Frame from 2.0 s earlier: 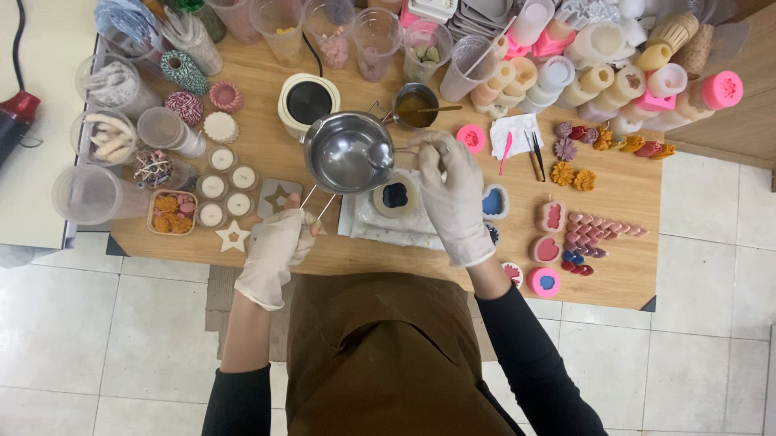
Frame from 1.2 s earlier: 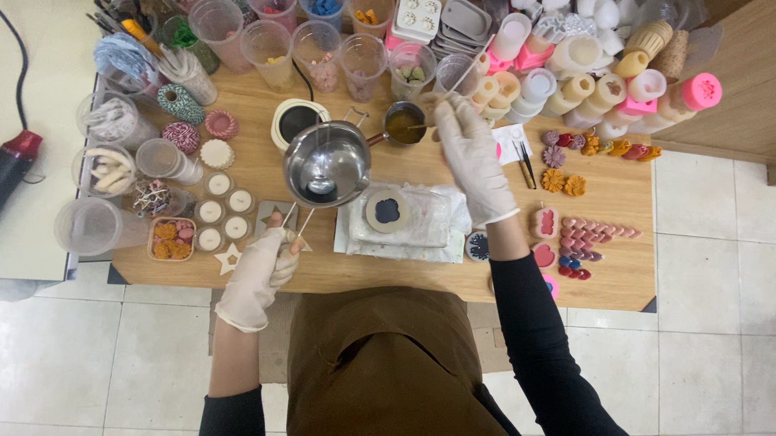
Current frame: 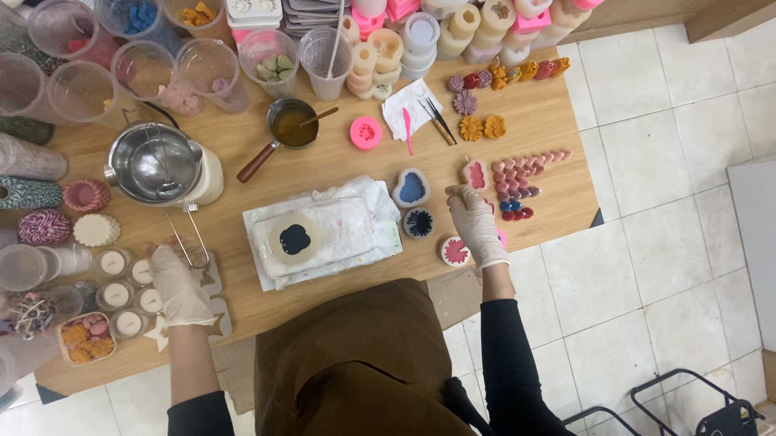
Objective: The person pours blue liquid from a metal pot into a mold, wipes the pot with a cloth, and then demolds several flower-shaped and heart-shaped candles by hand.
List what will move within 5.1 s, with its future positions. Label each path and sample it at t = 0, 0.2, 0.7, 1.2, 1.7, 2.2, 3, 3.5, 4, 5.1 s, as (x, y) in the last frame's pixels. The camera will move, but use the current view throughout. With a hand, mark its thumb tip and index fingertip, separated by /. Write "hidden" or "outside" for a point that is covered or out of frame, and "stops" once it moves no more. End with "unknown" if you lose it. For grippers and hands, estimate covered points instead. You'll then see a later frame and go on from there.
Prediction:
round beige mold with dark blue wax: (295, 239) (295, 239) (281, 245) (279, 244) (295, 238) (383, 248) (421, 268) (416, 264) (414, 264) (431, 263)
left hand: (153, 242)/(176, 235) (125, 283)/(125, 272) (213, 281)/(206, 273) (224, 289)/(212, 279) (214, 299)/(201, 286) (222, 297)/(210, 286) (248, 293)/(236, 282) (253, 289)/(240, 279) (255, 291)/(243, 279) (291, 288)/(283, 273)
right hand: (452, 200)/(448, 191) (435, 188)/(438, 170) (285, 274)/(263, 244) (264, 246)/(283, 224) (301, 259)/(280, 245) (372, 261)/(365, 249) (421, 280)/(411, 257) (419, 275)/(407, 252) (411, 266)/(403, 252) (452, 257)/(452, 240)

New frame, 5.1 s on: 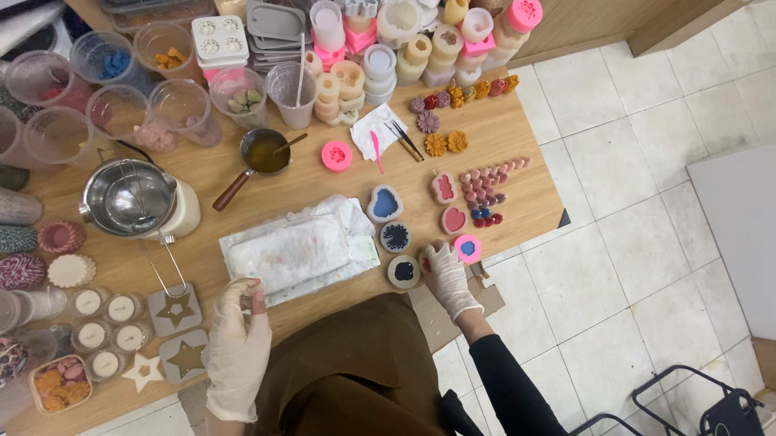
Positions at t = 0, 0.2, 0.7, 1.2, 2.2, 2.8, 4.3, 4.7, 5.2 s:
round white flower mold: (432, 258) (435, 251) (301, 247) (267, 275) (259, 245) (234, 202) (122, 26) (196, 34) (243, 176)
red flower candle: (434, 253) (435, 251) (305, 244) (271, 271) (267, 240) (247, 196) (150, 43) (214, 52) (258, 180)
left hand: (261, 298)/(253, 284) (263, 293)/(257, 280) (308, 241)/(298, 212) (256, 252)/(263, 228) (190, 216)/(231, 217) (174, 182)/(226, 188) (57, 37)/(149, 78) (143, 24)/(197, 53) (172, 139)/(235, 164)
right hand: (426, 266)/(425, 249) (425, 259)/(437, 229) (311, 276)/(314, 213) (293, 254)/(292, 270) (313, 199)/(292, 207) (293, 160)/(273, 172) (192, 10)/(186, 37) (263, 24)/(254, 69) (303, 136)/(283, 152)

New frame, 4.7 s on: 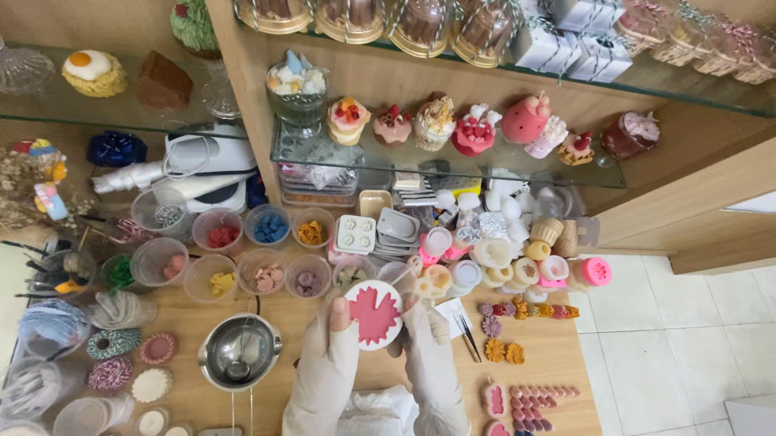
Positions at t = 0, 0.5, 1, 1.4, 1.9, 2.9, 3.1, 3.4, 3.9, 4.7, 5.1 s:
round white flower mold: (372, 315) outside outside outside outside outside outside outside outside outside outside
red flower candle: (372, 315) outside outside outside outside outside outside outside hidden hidden hidden
left hand: (342, 306)/(359, 310) outside outside outside outside outside outside outside outside outside outside
right hand: (414, 302)/(395, 329) outside outside outside outside outside outside outside outside outside outside

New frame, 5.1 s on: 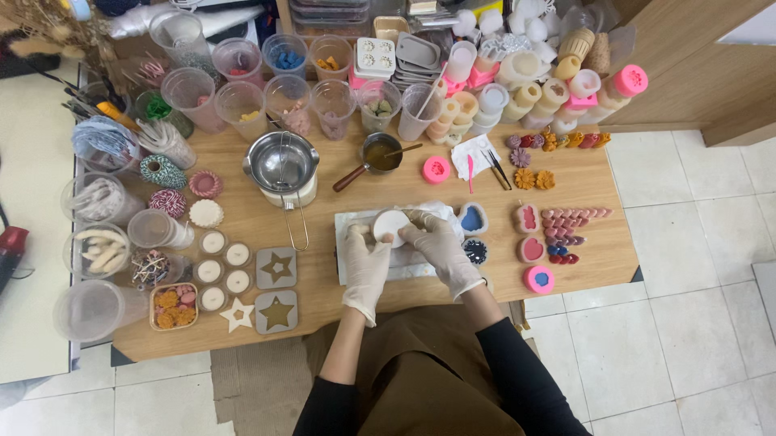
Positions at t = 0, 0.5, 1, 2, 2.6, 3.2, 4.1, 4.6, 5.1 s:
round white flower mold: (390, 228) (392, 237) (392, 242) (396, 243) (395, 239) (373, 239) (348, 248) (391, 260) (467, 185)
red flower candle: hidden hidden (391, 233) (409, 245) (410, 240) (443, 224) (404, 244) (406, 240) (407, 235)
left hand: (388, 232)/(374, 227) (395, 238)/(373, 229) (371, 246)/(375, 230) (388, 246)/(393, 230) (397, 239)/(406, 224) (340, 228)/(374, 213) (320, 248)/(327, 234) (353, 246)/(382, 245) (360, 243)/(388, 249)
right hand: (402, 230)/(402, 215) (406, 234)/(410, 221) (412, 254)/(406, 234) (401, 271)/(408, 218) (410, 260)/(411, 214) (477, 215)/(436, 203) (422, 240)/(418, 235) (386, 272)/(392, 222) (461, 178)/(463, 172)

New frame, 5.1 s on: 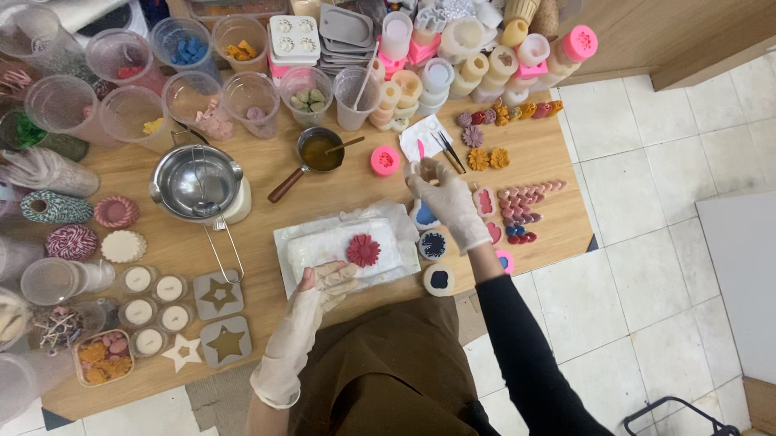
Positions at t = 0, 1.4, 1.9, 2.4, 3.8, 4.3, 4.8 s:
round white flower mold: (423, 177) (386, 155) stops
red flower candle: (363, 249) (365, 247) (537, 156) (520, 136) (495, 131) stops
heart mold with pink wax: (492, 231) (492, 231) (492, 231) (492, 231) (492, 231) (482, 228) (493, 213)
left hand: (310, 269)/(344, 265) (327, 289)/(332, 276) (332, 283)/(334, 274) (329, 283)/(328, 269) (352, 268)/(352, 254) (333, 296)/(335, 281) (331, 296)/(337, 277)
right hand: (415, 174)/(418, 164) (365, 260)/(371, 226) (534, 159)/(553, 151) (519, 135)/(536, 127) (512, 187)/(509, 176) (472, 243)/(497, 224) (477, 217)/(501, 206)

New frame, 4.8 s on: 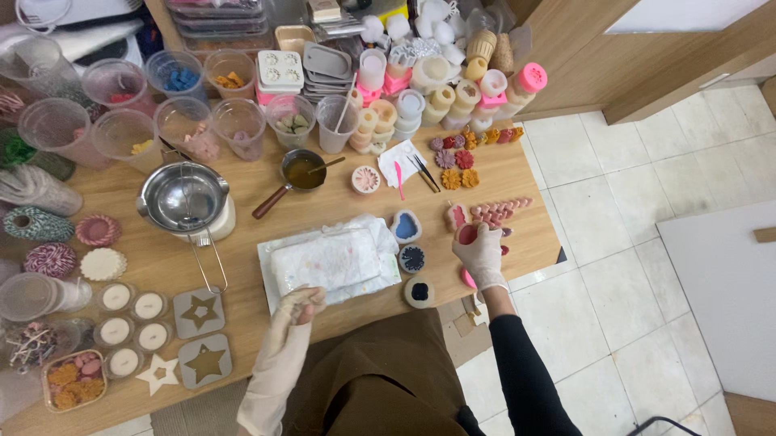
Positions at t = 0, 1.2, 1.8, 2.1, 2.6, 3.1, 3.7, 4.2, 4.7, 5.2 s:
heart mold with pink wax: (468, 235) (381, 282) (457, 246) (464, 255) (458, 248) (468, 253) stops
heart mold with blue wax: (405, 226) (405, 226) (405, 226) (405, 226) (405, 226) (405, 226) (406, 232) (412, 200) (375, 232) (365, 231)
left hand: (310, 310)/(316, 292) (391, 285)/(375, 248) (319, 303)/(315, 282) (267, 320)/(264, 301) (284, 326)/(285, 300) (289, 323)/(290, 301) (291, 326)/(293, 304) (339, 296)/(322, 264) (354, 217)/(350, 204) (331, 223)/(329, 210)
right hand: (452, 238)/(474, 227) (402, 274)/(387, 248) (471, 241)/(463, 241) (468, 245)/(471, 237) (460, 240)/(464, 234) (403, 249)/(408, 228) (417, 225)/(421, 210) (434, 192)/(430, 191) (399, 236)/(394, 220) (397, 232)/(389, 205)

